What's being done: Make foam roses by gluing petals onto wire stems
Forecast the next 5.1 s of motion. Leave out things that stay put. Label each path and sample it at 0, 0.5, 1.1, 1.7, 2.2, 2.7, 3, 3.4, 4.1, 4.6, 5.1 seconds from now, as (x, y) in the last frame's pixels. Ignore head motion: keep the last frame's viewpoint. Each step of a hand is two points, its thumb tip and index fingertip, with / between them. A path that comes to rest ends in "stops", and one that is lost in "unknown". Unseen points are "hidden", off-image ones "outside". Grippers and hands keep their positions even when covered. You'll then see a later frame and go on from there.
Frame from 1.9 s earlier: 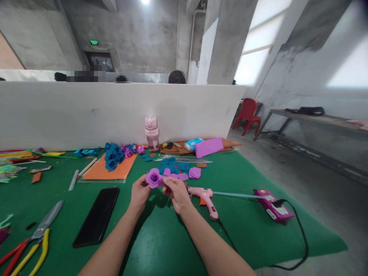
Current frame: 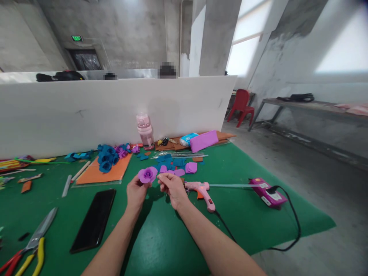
right hand: (159, 175)/(159, 178) (158, 176)/(159, 179) (161, 174)/(158, 178) (155, 180)/(157, 182) (157, 178)/(158, 180) (156, 180)/(158, 180) (156, 181)/(158, 181) (156, 179)/(159, 181) (157, 178)/(158, 180) (155, 181)/(154, 183) (159, 178)/(160, 180)

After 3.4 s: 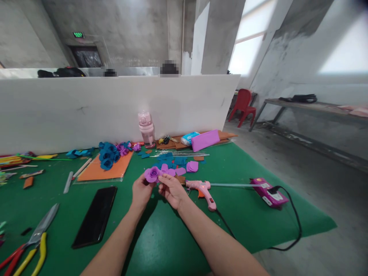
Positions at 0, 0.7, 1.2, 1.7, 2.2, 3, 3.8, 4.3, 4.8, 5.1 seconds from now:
left hand: (157, 180)/(155, 171) (155, 180)/(153, 171) (150, 178)/(148, 173) (150, 179)/(150, 179) (152, 180)/(150, 183) (153, 180)/(154, 177) (154, 180)/(153, 178) (151, 180)/(151, 179) stops
right hand: (158, 177)/(160, 179) (159, 176)/(160, 178) (156, 179)/(156, 181) (161, 176)/(162, 178) (157, 177)/(159, 181) (165, 173)/(164, 174) (158, 179)/(157, 182) (156, 183)/(154, 180) (158, 183)/(153, 184) (156, 182)/(150, 185)

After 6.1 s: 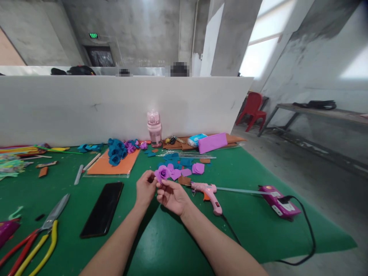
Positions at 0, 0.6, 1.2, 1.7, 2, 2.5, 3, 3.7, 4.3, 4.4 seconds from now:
right hand: (162, 181)/(158, 180) (161, 181)/(160, 182) (166, 176)/(164, 182) (163, 179)/(163, 183) (164, 178)/(165, 182) (165, 179)/(161, 177) stops

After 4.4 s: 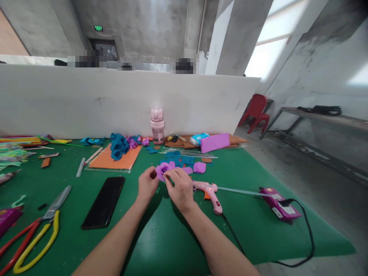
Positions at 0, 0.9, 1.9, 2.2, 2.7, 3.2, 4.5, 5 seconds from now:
left hand: (160, 175)/(159, 177) (160, 174)/(158, 178) (158, 173)/(157, 174) (154, 172)/(155, 171) (154, 173)/(155, 171) (154, 174)/(157, 171) (158, 173)/(155, 174) (159, 173)/(157, 175)

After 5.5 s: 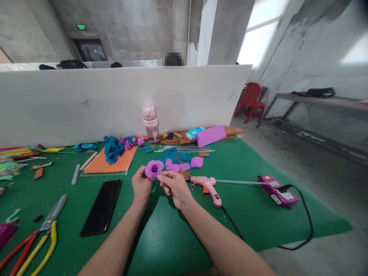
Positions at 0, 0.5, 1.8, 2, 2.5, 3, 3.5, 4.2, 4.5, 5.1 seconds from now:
purple foam rose on a wire stem: (154, 170) (154, 171) (148, 164) (150, 162) (159, 159) (159, 160) (164, 161) (160, 162) (158, 161) (149, 171)
left hand: (154, 174)/(152, 176) (154, 174)/(152, 176) (156, 169)/(153, 167) (156, 170)/(152, 173) (160, 172)/(159, 172) (157, 171)/(156, 172) (160, 172)/(160, 174) (158, 172)/(157, 173) (157, 172)/(156, 172) (150, 186)/(147, 186)
right hand: (158, 176)/(158, 178) (159, 176)/(159, 176) (159, 178)/(155, 176) (157, 180)/(153, 180) (157, 179)/(157, 181) (172, 165)/(169, 166) (171, 166)/(170, 166) (172, 166)/(173, 166) stops

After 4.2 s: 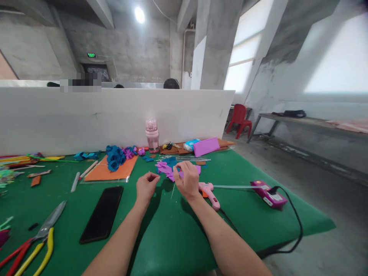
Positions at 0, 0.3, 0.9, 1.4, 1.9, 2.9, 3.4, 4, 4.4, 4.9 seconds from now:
purple foam rose on a wire stem: (163, 167) (160, 166) (154, 172) (143, 183) (148, 177) (158, 182) (159, 190) (165, 208) (168, 211) (170, 215)
left hand: (160, 177)/(160, 178) (160, 176)/(158, 177) (155, 185)/(152, 186) (144, 199)/(141, 199) (150, 190)/(148, 190) (160, 198)/(156, 198) (161, 202)/(158, 201) (170, 217)/(167, 208) (174, 220)/(172, 214) (171, 225)/(172, 217)
right hand: (175, 168)/(175, 169) (176, 167)/(176, 170) (176, 168)/(175, 171) (209, 229)/(203, 223) (213, 240)/(206, 232) (214, 238)/(210, 238) (205, 231)/(205, 232) (202, 215)/(197, 216) (194, 230)/(192, 228) (198, 258)/(197, 257)

